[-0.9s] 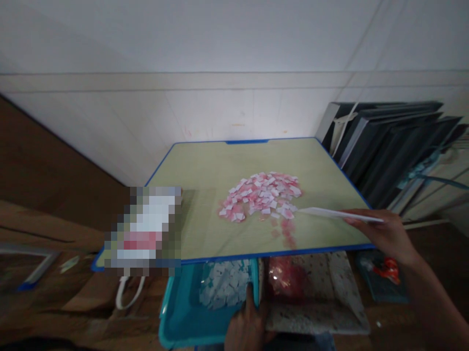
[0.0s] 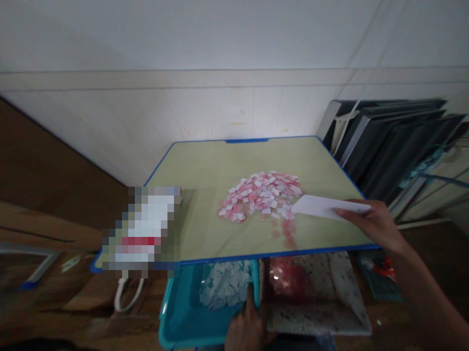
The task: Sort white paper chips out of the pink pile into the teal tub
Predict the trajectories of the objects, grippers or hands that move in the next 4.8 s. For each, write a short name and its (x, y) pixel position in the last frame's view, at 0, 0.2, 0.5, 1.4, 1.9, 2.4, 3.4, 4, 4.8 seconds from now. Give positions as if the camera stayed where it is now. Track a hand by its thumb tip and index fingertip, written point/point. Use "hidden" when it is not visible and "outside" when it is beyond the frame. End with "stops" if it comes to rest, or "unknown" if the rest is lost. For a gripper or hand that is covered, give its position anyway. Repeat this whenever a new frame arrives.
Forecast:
white plastic scraper card: (331, 208) (331, 213) (328, 216) (330, 210) (327, 210) (327, 207) (323, 214) (321, 209) (322, 208)
right hand: (337, 213)/(333, 211) (337, 216)/(333, 215) (336, 220)/(333, 219) (336, 215)/(331, 215) (336, 216)/(330, 215) (333, 213)/(329, 210) (328, 219)/(324, 218) (326, 213)/(322, 212) (326, 215)/(321, 214)

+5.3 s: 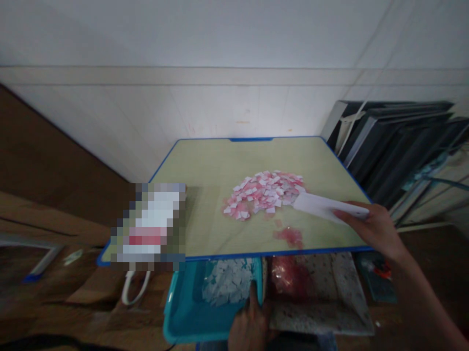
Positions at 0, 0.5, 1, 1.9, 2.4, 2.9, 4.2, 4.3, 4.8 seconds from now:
white plastic scraper card: (331, 208) (321, 206) (334, 205) (315, 211) (312, 203) (310, 203) (309, 203) (308, 203) (319, 207)
right hand: (336, 213)/(331, 212) (327, 211)/(322, 209) (339, 212)/(336, 210) (321, 214)/(317, 214) (317, 208)/(310, 206) (313, 210)/(304, 205) (317, 209)/(307, 206) (315, 208)/(305, 205) (321, 212)/(312, 210)

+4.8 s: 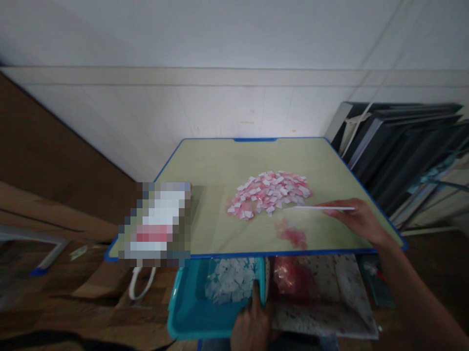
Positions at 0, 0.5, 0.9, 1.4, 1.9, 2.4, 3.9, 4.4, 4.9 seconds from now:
white plastic scraper card: (323, 208) (295, 209) (287, 218) (292, 231) (309, 228) (287, 211) (312, 243) (353, 215) (346, 208)
small heap of pink film pieces: (294, 236) (294, 236) (294, 236) (297, 241) (301, 247) (299, 239) hidden hidden hidden
left hand: (274, 337)/(272, 300) (275, 335)/(271, 303) (276, 337)/(273, 298) (274, 334)/(271, 298) (274, 334)/(270, 299) (273, 333)/(271, 297) (273, 332)/(272, 296) (272, 334)/(272, 303) (256, 322)/(272, 300)
right hand: (325, 213)/(316, 211) (304, 212)/(296, 210) (295, 218)/(286, 217) (311, 233)/(297, 231) (322, 227)/(312, 227) (297, 215)/(293, 211) (322, 249)/(326, 254) (361, 224)/(356, 219) (349, 216)/(343, 215)

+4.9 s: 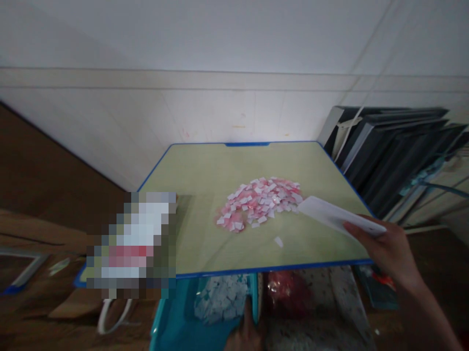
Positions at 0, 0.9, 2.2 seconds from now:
left hand: (248, 343)/(267, 316) (250, 344)/(264, 320) outside/(266, 319)
right hand: (343, 227)/(337, 224) (342, 229)/(338, 226) (350, 218)/(345, 218)

